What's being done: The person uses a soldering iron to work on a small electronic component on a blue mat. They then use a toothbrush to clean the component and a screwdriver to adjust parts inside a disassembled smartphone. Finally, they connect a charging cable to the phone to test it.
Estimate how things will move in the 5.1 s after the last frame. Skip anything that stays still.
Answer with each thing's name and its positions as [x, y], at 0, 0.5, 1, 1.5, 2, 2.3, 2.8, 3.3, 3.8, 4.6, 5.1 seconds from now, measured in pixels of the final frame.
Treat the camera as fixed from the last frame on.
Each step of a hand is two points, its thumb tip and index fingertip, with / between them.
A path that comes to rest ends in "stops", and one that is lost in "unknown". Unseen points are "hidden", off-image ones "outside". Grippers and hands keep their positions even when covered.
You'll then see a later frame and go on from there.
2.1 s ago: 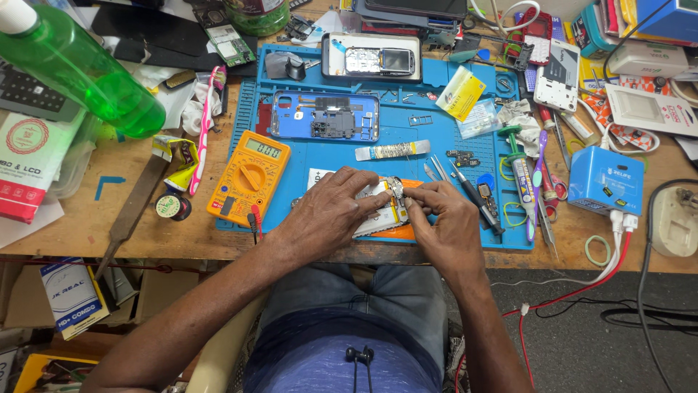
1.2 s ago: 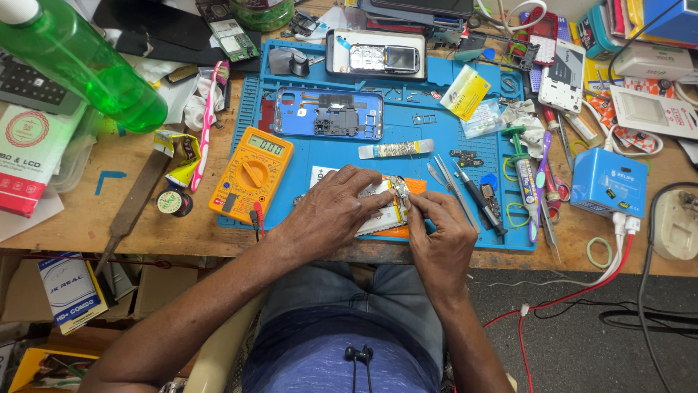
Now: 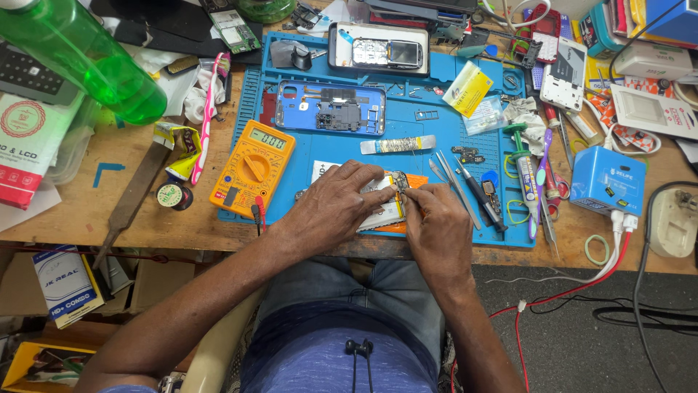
small phone circuit board: [400, 183] [400, 184] [398, 183] [420, 187] [417, 192] [407, 191] [405, 190] [404, 187] [400, 185] [402, 189] [396, 190]
left hand: [377, 213]/[392, 189] [376, 213]/[392, 190] [376, 214]/[392, 190] [389, 216]/[399, 192] [395, 204]/[398, 190] [390, 198]/[391, 189] [387, 199]/[395, 184] [383, 197]/[396, 183] [378, 209]/[391, 184] [359, 237]/[385, 196] [354, 240]/[397, 194]
right hand: [405, 199]/[408, 192] [406, 196]/[409, 193] [406, 196]/[407, 186] [425, 200]/[424, 190] [423, 203]/[421, 191] [416, 204]/[415, 193] [410, 200]/[411, 190] [406, 198]/[409, 190] [407, 202]/[404, 186] [408, 208]/[403, 192] [439, 199]/[438, 183]

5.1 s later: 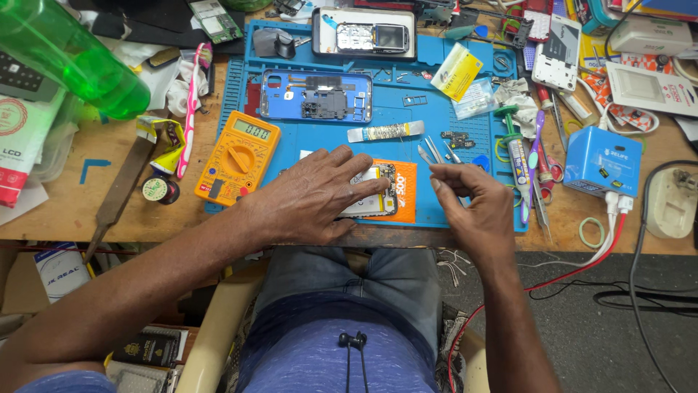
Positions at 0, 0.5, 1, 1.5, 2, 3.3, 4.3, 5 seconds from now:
opened smartphone with black screen: [341, 193] [343, 195] [344, 193] [346, 190] [338, 189] [331, 185] stops
black and silver precision screwdriver: [458, 163] [458, 163] [458, 163] [458, 163] [502, 173] [491, 161] [484, 122] [457, 123]
left hand: [346, 228]/[388, 181] [351, 224]/[376, 173] [352, 224]/[380, 174] [358, 222]/[390, 180] [366, 221]/[383, 184] [378, 220]/[383, 179] stops
right hand: [433, 185]/[431, 169] [397, 194]/[397, 173] [408, 198]/[397, 180] [417, 196]/[401, 174] [464, 183]/[468, 170] [489, 153]/[477, 125] [445, 144]/[468, 133] [434, 149]/[467, 126]

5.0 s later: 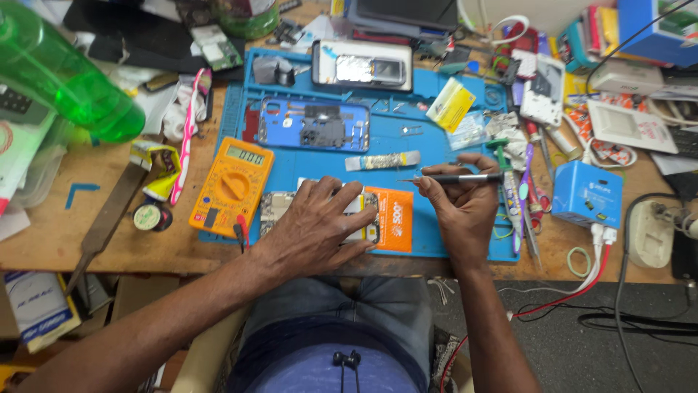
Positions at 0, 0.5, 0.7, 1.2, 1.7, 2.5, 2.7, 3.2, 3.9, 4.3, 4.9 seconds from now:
black and silver precision screwdriver: [456, 178] [432, 187] [431, 186] [429, 186] [427, 195] [422, 208] [422, 210] [419, 209] [417, 207] [388, 170] [388, 178]
right hand: [424, 179]/[457, 158] [404, 189]/[444, 157] [403, 189]/[441, 158] [402, 190]/[440, 158] [397, 198]/[437, 167] [393, 210]/[427, 178] [391, 212]/[424, 180] [389, 211]/[415, 180] [385, 205]/[410, 178] [371, 187]/[405, 129] [375, 183]/[384, 146]

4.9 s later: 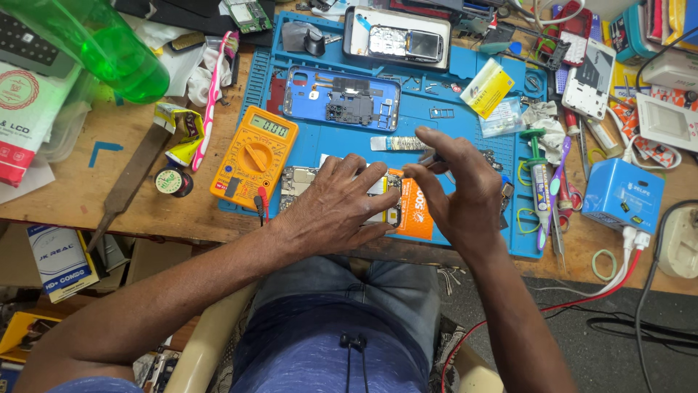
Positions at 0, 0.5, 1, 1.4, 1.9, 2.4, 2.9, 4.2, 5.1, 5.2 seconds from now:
opened smartphone with black screen: [340, 198] [341, 200] [342, 199] [342, 201] [348, 199] [345, 197] [348, 198] [385, 222] [387, 238] [389, 240]
black and silver precision screwdriver: [425, 159] [422, 162] [414, 164] [425, 159] [520, 148] [499, 152] [500, 165] stops
left hand: [390, 229]/[395, 192] [391, 230]/[397, 193] [393, 228]/[397, 193] [392, 231]/[397, 194] [382, 234]/[397, 189] [380, 233]/[395, 192] [373, 235]/[382, 172] [406, 219]/[405, 188] [418, 205]/[411, 195] [420, 203]/[412, 197]
right hand: [409, 165]/[425, 125] [418, 163]/[431, 124] [419, 166]/[428, 126] [415, 167]/[432, 121] [511, 154]/[572, 105] [495, 161]/[528, 117] [472, 185]/[482, 161] [443, 197]/[434, 179] [433, 204]/[434, 177] [432, 204]/[431, 179]

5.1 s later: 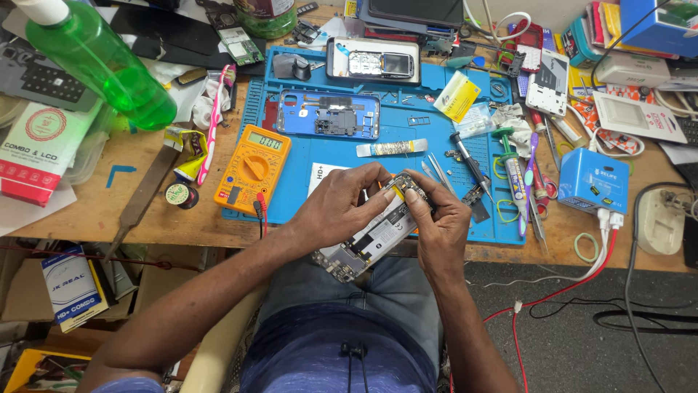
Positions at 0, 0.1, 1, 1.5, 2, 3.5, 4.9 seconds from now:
opened smartphone with black screen: [372, 228] [373, 230] [370, 235] [376, 236] [394, 185] [366, 197] [366, 160]
red charging cable with white plugs: [539, 302] [539, 302] [539, 302] [539, 302] [539, 302] [539, 302] [516, 335]
left hand: [394, 193]/[389, 188] [396, 192]/[390, 189] [391, 197]/[378, 198] [389, 196]/[392, 192] [353, 187]/[364, 174] [361, 207]/[362, 196] [369, 177]/[368, 169]
right hand: [409, 194]/[408, 173] [408, 194]/[406, 174] [398, 200]/[393, 180] [405, 196]/[401, 174] [434, 190]/[446, 166] [537, 336]/[542, 330] [401, 211]/[407, 194]

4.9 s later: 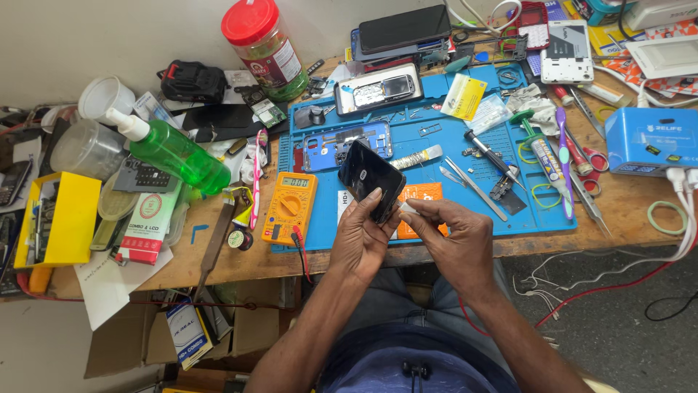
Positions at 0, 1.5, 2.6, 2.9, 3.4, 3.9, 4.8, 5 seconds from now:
opened smartphone with black screen: [372, 180] [360, 170] [374, 168] [395, 176] [416, 168] [407, 165] [380, 165] [382, 165]
red charging cable with white plugs: [540, 322] [513, 314] [500, 322] [463, 362] [469, 356] [468, 356] [475, 330] [479, 324]
left hand: [376, 193]/[378, 188] [385, 202]/[375, 186] [396, 210]/[390, 190] [403, 219]/[401, 188] [403, 223]/[404, 211] [404, 220]/[406, 196] [394, 209]/[396, 187] [397, 211]/[397, 184]
right hand: [406, 216]/[410, 201] [410, 219]/[405, 219] [408, 231]/[403, 234] [421, 222]/[419, 201] [428, 216]/[425, 198] [419, 216]/[420, 191] [412, 233]/[409, 245] [415, 232]/[411, 242]

